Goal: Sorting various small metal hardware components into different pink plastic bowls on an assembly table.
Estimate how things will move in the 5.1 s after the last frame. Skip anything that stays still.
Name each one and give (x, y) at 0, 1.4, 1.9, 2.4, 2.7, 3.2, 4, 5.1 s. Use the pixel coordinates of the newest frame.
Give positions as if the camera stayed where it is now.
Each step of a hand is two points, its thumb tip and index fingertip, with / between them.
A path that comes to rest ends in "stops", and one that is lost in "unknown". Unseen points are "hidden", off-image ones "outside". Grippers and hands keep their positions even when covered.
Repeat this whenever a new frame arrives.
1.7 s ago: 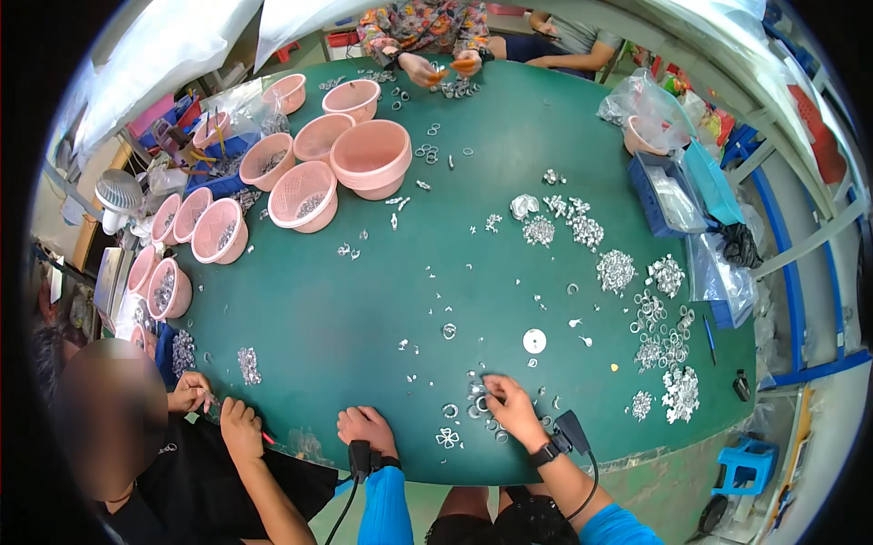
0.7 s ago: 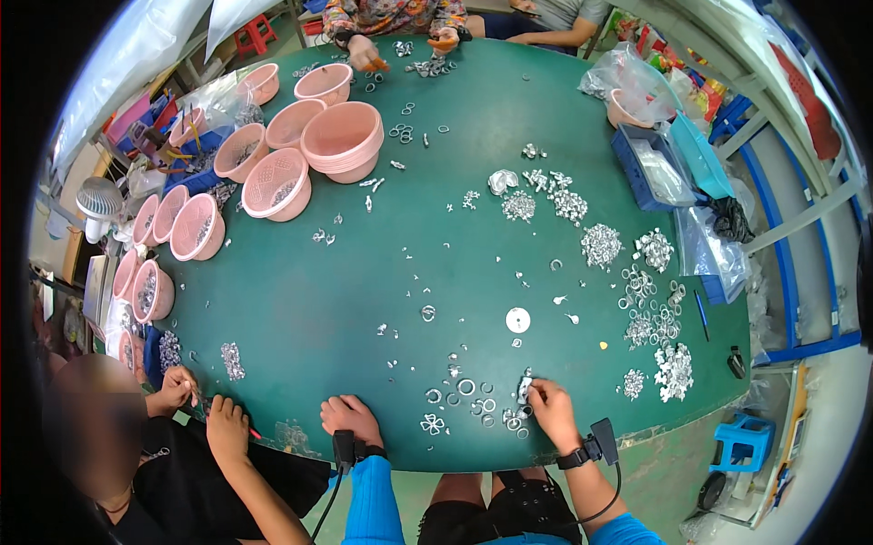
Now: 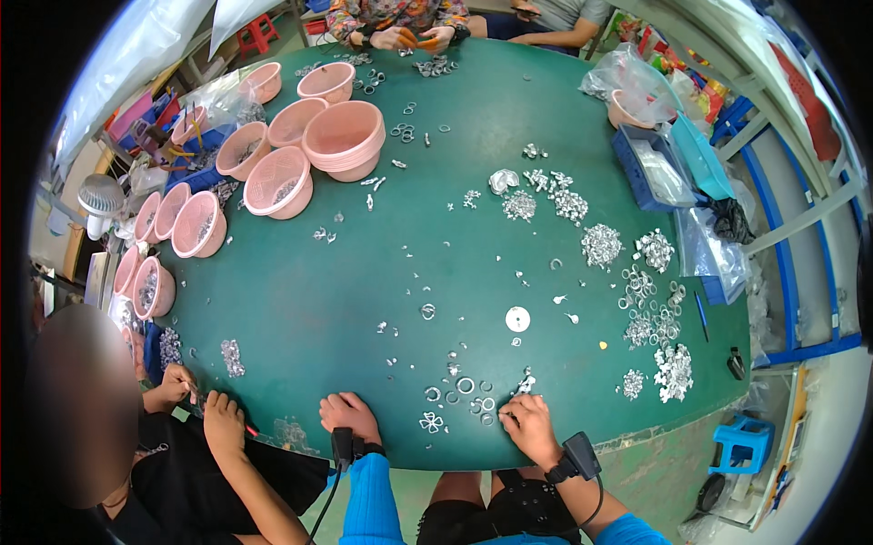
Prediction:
pinch of small silver parts: hidden (477, 399) (482, 404) (488, 409) hidden hidden (626, 373) (643, 403)
right hand: (506, 417)/(506, 407) (475, 404)/(479, 399) (446, 411)/(448, 407) (489, 410)/(483, 411) (524, 431)/(517, 431) (584, 411)/(578, 415) (631, 362)/(628, 361) (629, 398)/(623, 396)

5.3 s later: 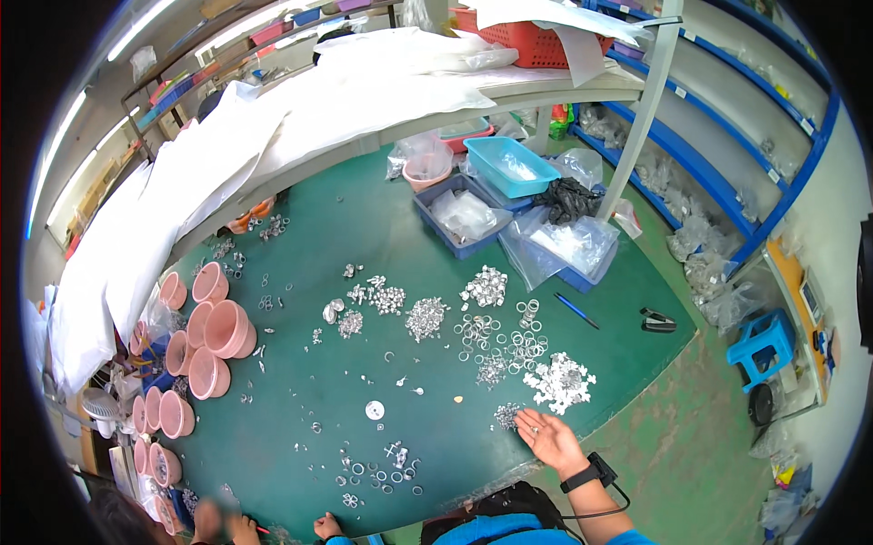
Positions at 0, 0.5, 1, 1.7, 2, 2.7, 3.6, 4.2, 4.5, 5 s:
pinch of small silver parts: (533, 431) (517, 436) (512, 428) hidden hidden hidden hidden hidden hidden hidden
left hand: (324, 511)/(323, 517) (328, 512)/(327, 520) (330, 512)/(329, 519) (333, 514)/(332, 522) (330, 518)/(330, 525) (330, 520)/(329, 527) (338, 516)/(338, 523) (365, 474)/(352, 462) (335, 464)/(328, 458) (309, 420)/(306, 419)
right hand: (541, 415)/(523, 411) (523, 426)/(516, 431) (511, 419)/(502, 421) (506, 400)/(504, 398) (491, 380)/(490, 360) (506, 357)/(507, 348) (483, 441)/(479, 438) (426, 468)/(424, 463) (475, 462)/(471, 457) (476, 468)/(475, 458)

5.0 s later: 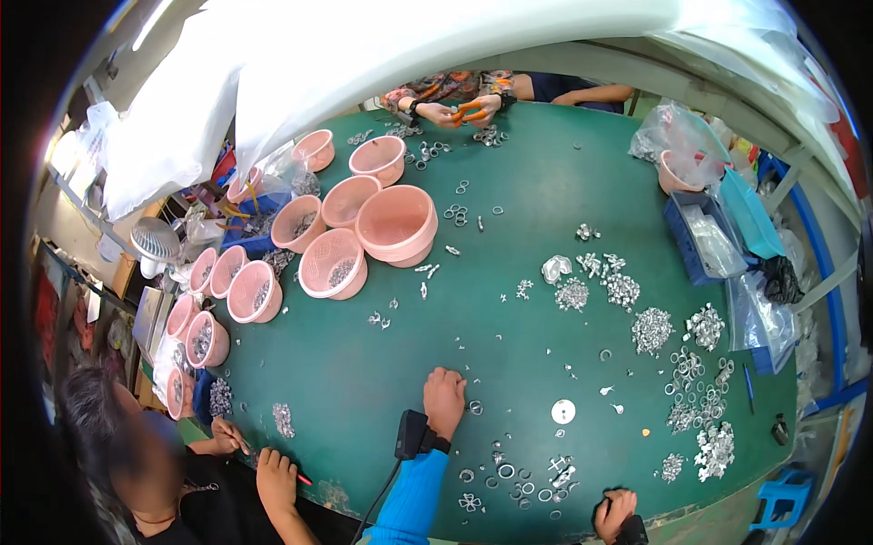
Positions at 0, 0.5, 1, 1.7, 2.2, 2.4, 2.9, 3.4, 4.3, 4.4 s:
bunch of tiny metal bits: hidden hidden (448, 361) (453, 348) (453, 353) (457, 363) (467, 385) (477, 406) hidden hidden
left hand: (461, 380)/(456, 377) (460, 381)/(455, 377) (454, 355)/(457, 360) (455, 352)/(450, 349) (452, 344)/(457, 346) (481, 385)/(481, 388) (484, 409)/(482, 405) (487, 405)/(491, 404) (510, 487)/(510, 482) (511, 489)/(512, 484)

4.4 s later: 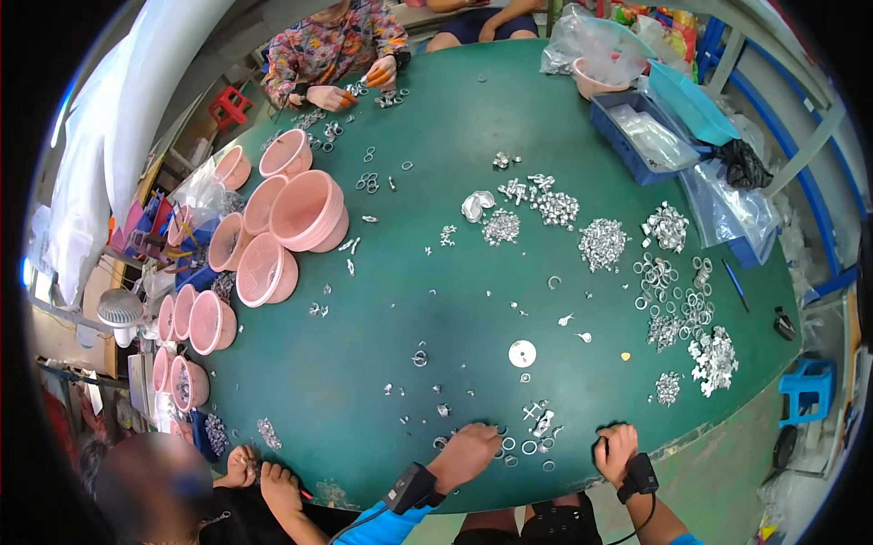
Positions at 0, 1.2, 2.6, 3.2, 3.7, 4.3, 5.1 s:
bunch of tiny metal bits: hidden hidden (415, 453) hidden hidden (381, 451) (381, 451)
left hand: (495, 447)/(495, 443) (474, 419)/(471, 417) (409, 446)/(426, 436) (426, 448)/(430, 432) (400, 438)/(405, 454) (448, 448)/(440, 442) (439, 443)/(432, 438)
right hand: (604, 441)/(602, 432) (604, 441)/(603, 432) (485, 405)/(481, 401) (502, 385)/(501, 383) (531, 403)/(524, 399) (469, 433)/(467, 425) (518, 415)/(516, 412)

